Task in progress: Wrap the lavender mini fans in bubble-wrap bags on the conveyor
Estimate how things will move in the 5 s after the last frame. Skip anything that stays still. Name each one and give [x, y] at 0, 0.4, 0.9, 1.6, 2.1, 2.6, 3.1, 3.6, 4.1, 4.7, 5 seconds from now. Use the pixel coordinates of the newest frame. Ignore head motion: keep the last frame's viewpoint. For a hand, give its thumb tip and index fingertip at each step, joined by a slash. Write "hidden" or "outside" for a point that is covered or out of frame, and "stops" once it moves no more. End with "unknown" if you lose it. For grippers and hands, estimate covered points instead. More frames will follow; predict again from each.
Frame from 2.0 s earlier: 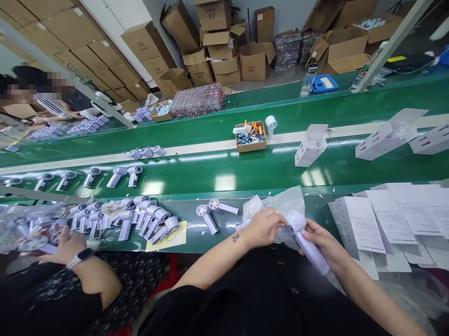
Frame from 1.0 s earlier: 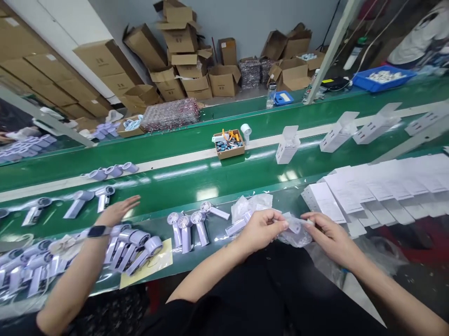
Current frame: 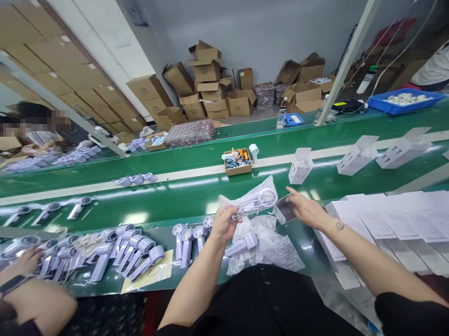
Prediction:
lavender mini fan: [254, 201] [269, 212] hidden hidden hidden hidden hidden hidden hidden hidden hidden
bubble-wrap bag: [249, 201] [269, 212] [288, 209] [266, 176] hidden hidden hidden hidden hidden hidden hidden
white product box: [284, 209] [279, 209] [285, 202] [262, 173] [276, 169] stops
lavender mini fan: [242, 245] [242, 245] [243, 244] [245, 243] [242, 234] [325, 253] [328, 276] [309, 250] [306, 245] [296, 255] [283, 247]
left hand: [238, 206]/[236, 206] [261, 209]/[260, 211] [281, 212]/[279, 206] [238, 252]/[233, 247] [242, 247]/[236, 241] [288, 242]/[287, 240] [293, 259]/[298, 255] [268, 236]/[270, 240] [254, 204]/[254, 205] [271, 240]/[272, 244] [265, 231]/[265, 233]
right hand: [296, 208]/[285, 201] [279, 224]/[277, 207] [276, 222]/[277, 208] [268, 184]/[270, 169] [266, 222]/[266, 227] [330, 248]/[326, 244] [331, 272]/[325, 265] [315, 251]/[311, 236] [310, 243]/[306, 237] [294, 253]/[291, 239] [280, 245]/[276, 237]

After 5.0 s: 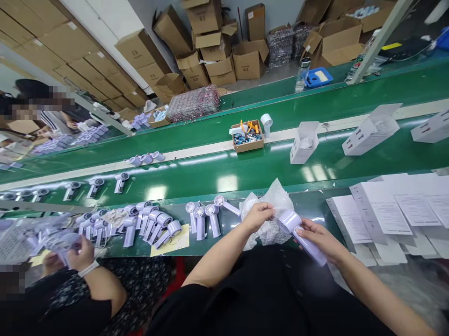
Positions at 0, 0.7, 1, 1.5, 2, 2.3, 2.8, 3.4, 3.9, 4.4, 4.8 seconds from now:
lavender mini fan: [301, 235] [302, 249] [306, 254] [317, 256] [289, 230] [261, 207] [281, 152] hidden hidden hidden hidden
bubble-wrap bag: [276, 202] [277, 208] [272, 214] [317, 255] [288, 232] [259, 204] [278, 152] [288, 144] [285, 158] [287, 148] hidden
white product box: hidden hidden hidden [351, 218] [351, 218] [338, 199] [286, 160] [289, 160] [287, 157] [286, 150] [295, 147]
lavender mini fan: [226, 204] [226, 204] [226, 204] [226, 204] [226, 204] [226, 204] [226, 204] [226, 204] [226, 204] [229, 199] [261, 197]
left hand: [278, 213]/[278, 215] [291, 244]/[292, 244] [293, 237]/[293, 236] [304, 246]/[302, 246] [276, 219]/[275, 220] [242, 196]/[242, 195] [271, 151]/[263, 151] [284, 144]/[280, 143] [297, 168]/[292, 160] [236, 200]/[235, 202] [259, 200]/[263, 197]
right hand: [296, 230]/[290, 220] [296, 236]/[303, 230] [303, 241]/[307, 245] [337, 264]/[342, 279] [342, 252]/[325, 238] [346, 214]/[339, 219] [286, 151]/[284, 148] [282, 174]/[287, 159] [289, 171]/[290, 157] [285, 153]/[286, 143] [267, 193]/[264, 199]

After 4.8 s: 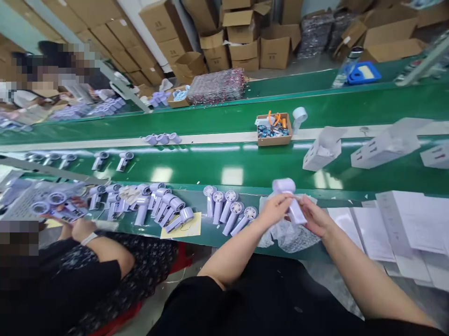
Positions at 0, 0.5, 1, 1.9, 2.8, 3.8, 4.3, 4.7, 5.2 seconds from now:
lavender mini fan: [290, 199] [369, 281] [337, 279] [328, 270] [356, 285] [270, 210] [299, 211] hidden hidden
bubble-wrap bag: [298, 235] [301, 229] [327, 232] [318, 232] [380, 310] [282, 227] [317, 232] [332, 228] [333, 159]
white product box: hidden [344, 230] [344, 230] [344, 230] [344, 230] [318, 222] [310, 219] [321, 225] [330, 157]
left hand: [288, 201]/[292, 198] [309, 219]/[310, 222] [327, 242]/[321, 237] [307, 257]/[311, 257] [335, 266]/[331, 270] [264, 208]/[250, 209] [300, 216]/[293, 220] [331, 234]/[314, 221] [245, 225]/[242, 223]
right hand: [300, 196]/[293, 201] [372, 277]/[360, 267] [354, 290]/[335, 268] [329, 262]/[332, 254] [392, 303]/[398, 319] [338, 221]/[322, 211] [310, 235]/[313, 211] [311, 235]/[317, 213] [328, 173]/[334, 150]

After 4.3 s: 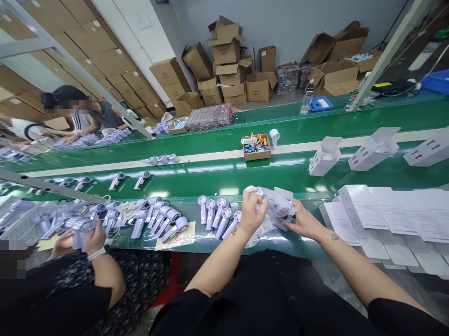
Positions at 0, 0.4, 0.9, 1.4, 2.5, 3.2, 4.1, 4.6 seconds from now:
bubble-wrap bag: [269, 201] [289, 208] [291, 163] hidden hidden hidden hidden hidden
white product box: [282, 209] [292, 210] [292, 156] [290, 152] stops
lavender mini fan: [233, 223] [233, 223] [235, 222] [248, 214] [286, 246] [298, 242] [296, 243] [291, 221]
bubble-wrap bag: hidden hidden [279, 209] [279, 209] [269, 215] [282, 211] [284, 233] [291, 224]
left hand: [268, 200]/[263, 205] [297, 218]/[286, 211] [233, 225]/[232, 224] [250, 222]/[248, 229] [265, 228]/[268, 227] [284, 233]/[286, 234] [294, 249]/[299, 251] [231, 230]/[226, 236]
right hand: [285, 223]/[285, 204] [286, 225]/[289, 206] [295, 174]/[297, 157] unknown

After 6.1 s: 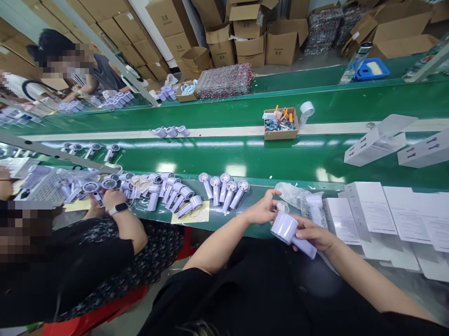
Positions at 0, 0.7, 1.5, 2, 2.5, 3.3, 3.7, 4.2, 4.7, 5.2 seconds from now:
lavender mini fan: [293, 234] [301, 237] [308, 231] [293, 215] [291, 209] [289, 200] stops
bubble-wrap bag: [282, 205] [289, 196] [292, 220] [291, 218] [291, 213] [291, 204] stops
lavender mini fan: [239, 194] [239, 194] [239, 194] [239, 194] [239, 194] [245, 198] [250, 213] [271, 234] [289, 243] [294, 238]
bubble-wrap bag: [296, 197] [296, 197] [296, 197] [291, 190] [274, 173] [258, 205] [258, 205] [252, 210] [266, 207] [276, 205]
left hand: [281, 219]/[279, 197] [276, 231]/[282, 229] [314, 245]/[314, 237] [281, 190]/[278, 189] [266, 191]/[270, 190] [246, 207]/[244, 208] [250, 229]/[246, 225] [262, 209]/[262, 209] [271, 223]/[274, 216] [277, 223]/[277, 224]
right hand: [297, 236]/[281, 219] [296, 229]/[301, 226] [308, 225]/[301, 223] [298, 228]/[296, 213] unknown

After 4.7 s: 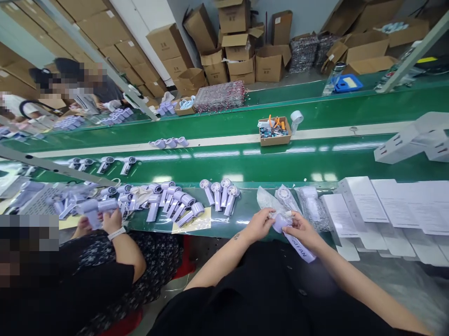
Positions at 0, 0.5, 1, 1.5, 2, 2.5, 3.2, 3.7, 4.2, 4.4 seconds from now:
lavender mini fan: [293, 237] [297, 232] [294, 226] [295, 222] [292, 219] [289, 188] [335, 135] hidden hidden hidden
bubble-wrap bag: [269, 203] [278, 199] [299, 222] [305, 219] [302, 217] [299, 188] [354, 120] [366, 127] [385, 124] hidden
white product box: [340, 215] [340, 215] [340, 215] [340, 215] [340, 220] [400, 232] [332, 147] [342, 138] [374, 136] [383, 130]
left hand: [274, 221]/[277, 214] [280, 221]/[279, 222] [278, 219]/[283, 220] [289, 223]/[293, 219] [283, 206]/[281, 205] [244, 179]/[245, 179] [331, 137]/[328, 133] [346, 151]/[346, 141] [322, 218]/[329, 217] [323, 220]/[329, 222]
right hand: [284, 227]/[285, 216] [292, 216]/[296, 220] [303, 224]/[305, 227] [317, 226]/[318, 224] [338, 236]/[341, 244] [410, 262]/[442, 267] [340, 152]/[337, 140] [339, 150]/[340, 139] [380, 140]/[380, 131] [377, 164]/[370, 145]

